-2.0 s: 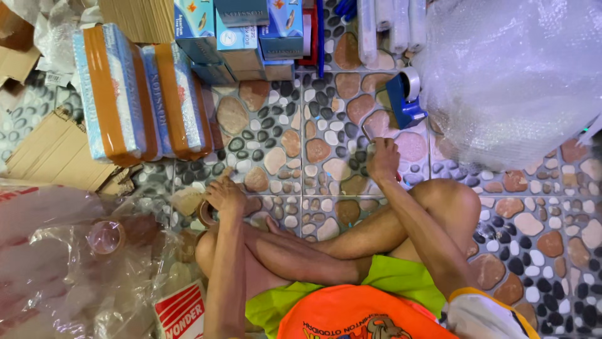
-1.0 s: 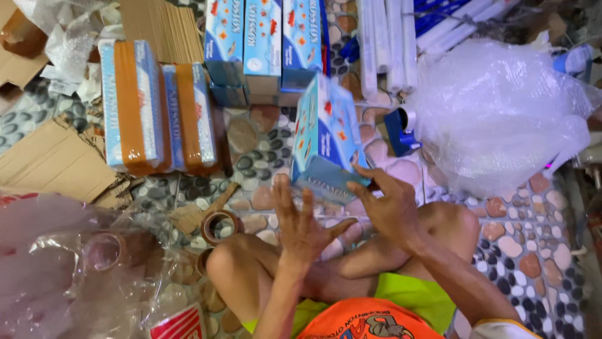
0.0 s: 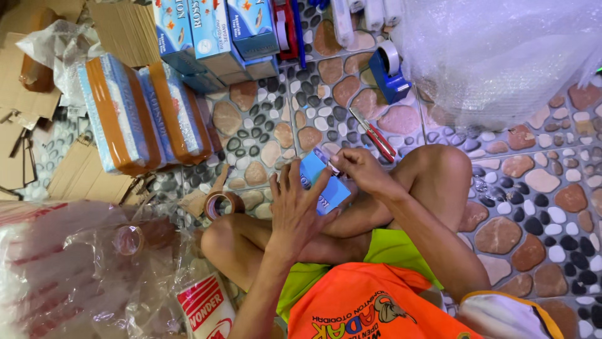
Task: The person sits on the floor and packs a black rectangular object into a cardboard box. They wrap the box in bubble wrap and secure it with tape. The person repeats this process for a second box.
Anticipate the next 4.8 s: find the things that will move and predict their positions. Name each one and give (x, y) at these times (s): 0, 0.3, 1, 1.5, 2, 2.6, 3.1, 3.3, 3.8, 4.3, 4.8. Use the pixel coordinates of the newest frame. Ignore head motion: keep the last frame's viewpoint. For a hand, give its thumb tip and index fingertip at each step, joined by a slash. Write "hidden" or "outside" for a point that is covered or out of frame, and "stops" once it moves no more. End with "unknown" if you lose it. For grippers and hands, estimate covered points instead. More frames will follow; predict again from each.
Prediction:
blue Rosston cardboard box: (325, 184) (324, 181) (315, 168) (313, 169) (320, 177) (287, 153) (226, 187) (227, 189) (221, 183) stops
black plastic filter tray: hidden (327, 176) (324, 157) (317, 176) (321, 190) (340, 128) (317, 156) (323, 150) (313, 152) (313, 147) (322, 144)
black rectangular filter lid: hidden hidden hidden hidden hidden (331, 114) (310, 149) (316, 144) (302, 142) (297, 111) (314, 102)
red and white Wonder filter wool packet: (207, 306) (207, 306) (207, 306) (207, 306) (207, 306) (207, 306) (207, 306) (207, 306) (207, 306) (207, 306) (199, 327)
left hand: (335, 209)/(328, 168) (330, 214)/(325, 183) (286, 166)/(250, 170) (287, 200)/(270, 180) (315, 207)/(275, 201) (280, 185)/(283, 133) (226, 209)/(225, 161) (230, 209)/(225, 163) (303, 181)/(278, 150) (302, 177)/(281, 157) (201, 314)/(180, 329)
right hand: (332, 156)/(335, 168) (335, 159)/(336, 173) (343, 143)/(349, 144) (363, 157)/(365, 169) (327, 175)/(320, 158) (351, 127)/(354, 126) (360, 135)/(364, 136) (373, 127)/(378, 125) (331, 154)/(308, 122) (315, 120)/(302, 100) (199, 297)/(190, 294)

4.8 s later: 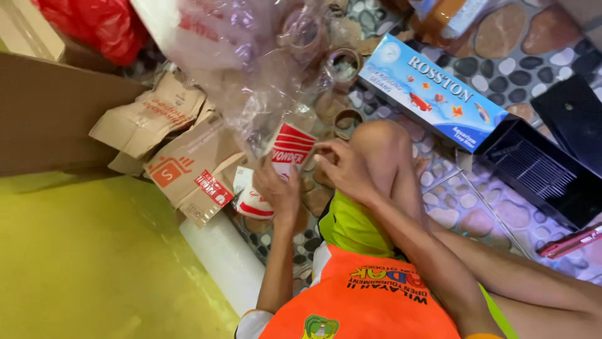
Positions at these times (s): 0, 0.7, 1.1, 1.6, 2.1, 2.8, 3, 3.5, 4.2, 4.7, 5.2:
red and white Wonder filter wool packet: (277, 165) (339, 212) (592, 184) (560, 166) (508, 168) (513, 177) (524, 180) (535, 175) (536, 169) stops
blue corrugated hose: outside outside outside outside outside outside outside outside (538, 232) (448, 155) (522, 227)
left hand: (295, 163)/(271, 153) (307, 252)/(311, 235) (556, 225)/outside (541, 185)/(552, 159) (524, 182)/(531, 169) (522, 175)/(532, 168) (521, 176)/(529, 166) (541, 173)/(538, 161) (443, 232)/(438, 226) (480, 155)/(479, 147) (478, 228)/(511, 202)
right hand: (315, 157)/(312, 146) (356, 241)/(378, 173) outside (594, 200)/outside (530, 184)/(532, 182) (545, 187)/(538, 189) outside outside (575, 252)/(594, 248) (449, 250)/(457, 228) (530, 241)/(562, 217)

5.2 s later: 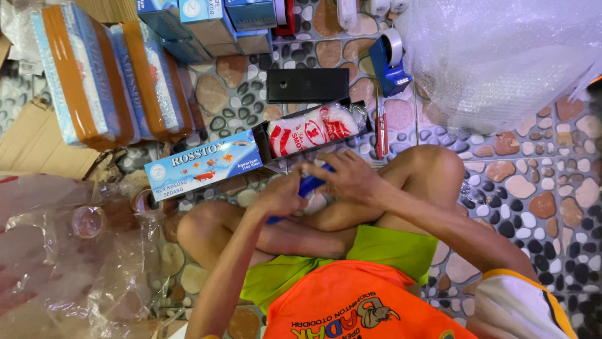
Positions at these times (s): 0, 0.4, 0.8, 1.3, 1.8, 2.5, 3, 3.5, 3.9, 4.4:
blue Rosston cardboard box: (204, 166) (204, 166) (204, 166) (204, 166) (204, 166) (204, 166) (204, 166) (206, 163) (220, 165) (279, 153)
black plastic filter tray: (313, 133) (313, 133) (313, 133) (313, 133) (313, 133) (313, 133) (313, 133) (311, 133) (320, 144) (301, 81)
black rectangular filter lid: (308, 85) (308, 85) (308, 85) (301, 68) (308, 132) (310, 134) (310, 133) (305, 130) (315, 142) (280, 87)
blue corrugated hose: (306, 186) (296, 138) (307, 133) (307, 135) hidden hidden hidden hidden hidden hidden
left hand: (307, 205)/(305, 170) (328, 155)/(313, 129) (330, 162)/(319, 129) (323, 158)/(321, 128) (316, 153)/(318, 143) (317, 153)/(306, 108) (318, 154)/(306, 106) (264, 177)/(242, 123) (281, 180)/(266, 128) (330, 149)/(260, 126)
right hand: (313, 190)/(304, 164) (320, 132)/(319, 123) (310, 112)/(310, 101) (322, 94)/(306, 47) (324, 151)/(305, 111) (325, 152)/(308, 113) (331, 152)/(310, 106) (319, 150)/(306, 106) (329, 161)/(300, 117) (287, 110)/(309, 40)

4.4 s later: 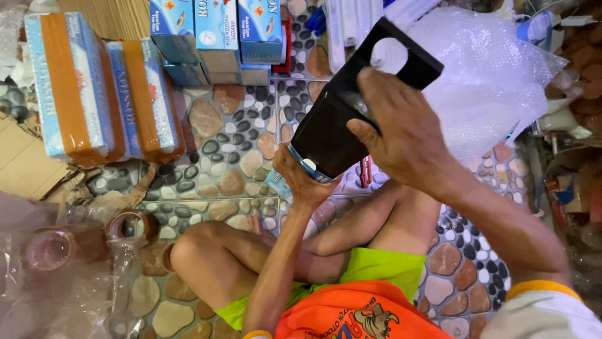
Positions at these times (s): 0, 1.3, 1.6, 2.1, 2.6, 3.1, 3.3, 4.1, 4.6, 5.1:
blue Rosston cardboard box: (299, 171) (311, 163) (309, 167) (309, 171) (310, 173) (311, 172) (312, 172) (282, 178) (227, 137) (197, 172)
black plastic filter tray: (357, 104) (310, 172) hidden hidden hidden hidden hidden hidden hidden hidden
small bubble wrap sheet: hidden hidden hidden hidden hidden hidden hidden (467, 94) (456, 102) (387, 97)
bunch of bubble wrap sheets: (480, 85) (480, 85) (480, 85) (480, 85) (480, 85) (480, 85) (480, 85) (480, 85) (496, 91) (495, 108)
left hand: (344, 170)/(283, 145) (306, 184)/(311, 165) (326, 194)/(306, 170) (324, 207)/(287, 204) (326, 210)/(304, 189) (314, 203)/(312, 197) (314, 201)/(312, 195) (323, 190)/(267, 198) (244, 158)/(208, 116) (328, 162)/(287, 115)
right hand: (352, 124)/(362, 72) (309, 162)/(313, 138) (314, 181)/(314, 156) (324, 195)/(319, 187) (328, 202)/(316, 191) (326, 197)/(317, 189) (327, 197)/(318, 190) (426, 120)/(429, 99) (508, 43)/(511, 45) (445, 47)/(463, 40)

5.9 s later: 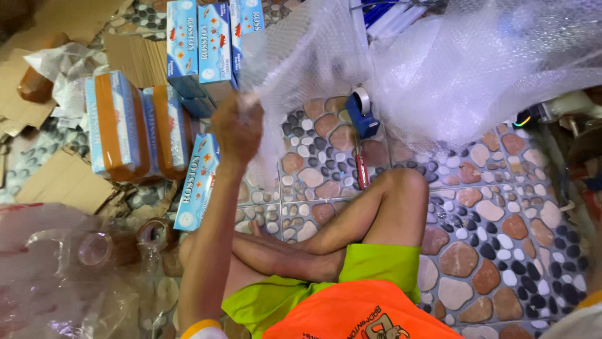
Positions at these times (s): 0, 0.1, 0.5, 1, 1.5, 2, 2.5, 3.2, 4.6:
blue Rosston cardboard box: (198, 182) (198, 182) (198, 182) (198, 182) (191, 175) (282, 154) (283, 156) (285, 171) (277, 160)
small bubble wrap sheet: (296, 75) (294, 88) (275, 129) (274, 155) (283, 160) (288, 160) (283, 160) (283, 155) (279, 161)
bunch of bubble wrap sheets: (466, 75) (470, 73) (429, 95) stops
left hand: (256, 100)/(251, 104) (291, 137)/(291, 123) (307, 194)/(305, 198) (267, 206)/(251, 195) (213, 197)/(167, 180) (276, 180)/(274, 143) (303, 200)/(291, 164) (241, 203)/(241, 198) (303, 177)/(292, 164)

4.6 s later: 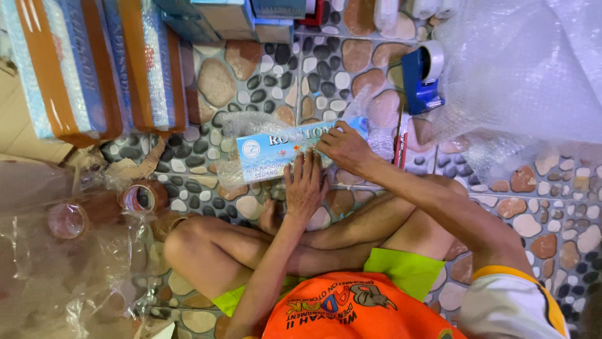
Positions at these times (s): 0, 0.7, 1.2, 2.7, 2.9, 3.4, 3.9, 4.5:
blue Rosston cardboard box: (299, 151) (315, 159) (305, 157) (278, 153) (277, 153) (271, 153) stops
small bubble wrap sheet: (301, 148) (312, 155) (315, 153) (277, 153) stops
blue tape dispenser: (422, 79) (422, 79) (422, 79) (358, 69) (353, 65) (353, 70) stops
left hand: (328, 173)/(316, 153) (320, 169)/(316, 156) (268, 134)/(270, 133) (290, 156)/(278, 138) (289, 153)/(279, 139) (288, 152)/(285, 143) (289, 152)/(283, 145) (275, 161)/(263, 142)
right hand: (323, 146)/(325, 148) (342, 168)/(338, 147) (328, 167)/(320, 157) (363, 99)/(377, 78) (357, 93)/(371, 81) (385, 99)/(390, 97) (322, 132)/(338, 126) (379, 94)/(381, 97)

